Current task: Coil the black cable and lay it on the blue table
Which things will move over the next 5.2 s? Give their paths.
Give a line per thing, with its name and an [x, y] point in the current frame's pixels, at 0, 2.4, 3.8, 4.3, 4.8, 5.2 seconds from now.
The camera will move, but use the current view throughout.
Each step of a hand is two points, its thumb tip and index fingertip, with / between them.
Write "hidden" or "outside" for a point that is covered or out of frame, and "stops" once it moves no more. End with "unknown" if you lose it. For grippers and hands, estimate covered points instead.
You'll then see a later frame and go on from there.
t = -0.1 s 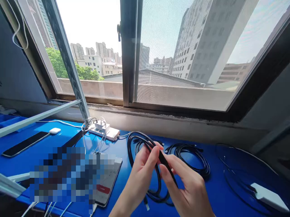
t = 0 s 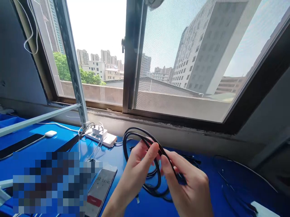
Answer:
black HDMI cable: [147, 160] [158, 129] [160, 130] [166, 140] [171, 139] [158, 134]
left hand: [161, 145]/[163, 150] [125, 120]/[135, 133] [84, 122]/[89, 136] [130, 122]/[122, 122] [162, 148]/[161, 128] [166, 127]/[169, 124]

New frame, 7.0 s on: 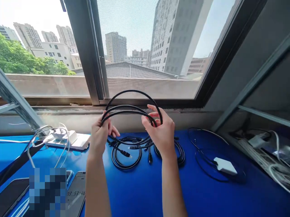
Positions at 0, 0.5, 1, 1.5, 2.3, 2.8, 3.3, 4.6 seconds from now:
black HDMI cable: [132, 119] [121, 133] [123, 141] [121, 135] [150, 117] [150, 116] [143, 109] [131, 127]
left hand: [116, 110]/[112, 128] [115, 120]/[113, 122] [123, 137]/[113, 119] [103, 121]/[90, 115] [149, 126]/[140, 138] unknown
right hand: [144, 117]/[146, 107] [129, 121]/[127, 124] [132, 120]/[129, 115] [128, 127]/[127, 109] [164, 113]/[162, 104] [164, 123]/[160, 115] [151, 108]/[166, 97] [138, 114]/[141, 105]

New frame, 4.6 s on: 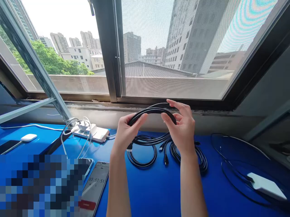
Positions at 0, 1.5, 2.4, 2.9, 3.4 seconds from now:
black HDMI cable: [152, 124] [147, 122] [150, 138] [145, 146] [144, 150]
left hand: [152, 113]/[135, 128] [131, 105]/[124, 124] [145, 122]/[138, 133] [139, 139]/[134, 134] [139, 134]/[136, 135]
right hand: [160, 111]/[162, 103] [150, 117]/[162, 101] [158, 127]/[153, 120] [152, 136]/[150, 133] [151, 140]/[149, 139]

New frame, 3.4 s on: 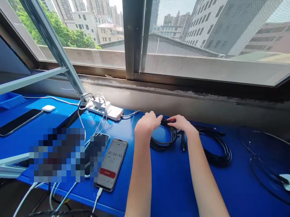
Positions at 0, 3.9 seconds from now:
left hand: [160, 116]/[154, 117] outside
right hand: [168, 124]/[164, 122] [146, 161]/[145, 163]

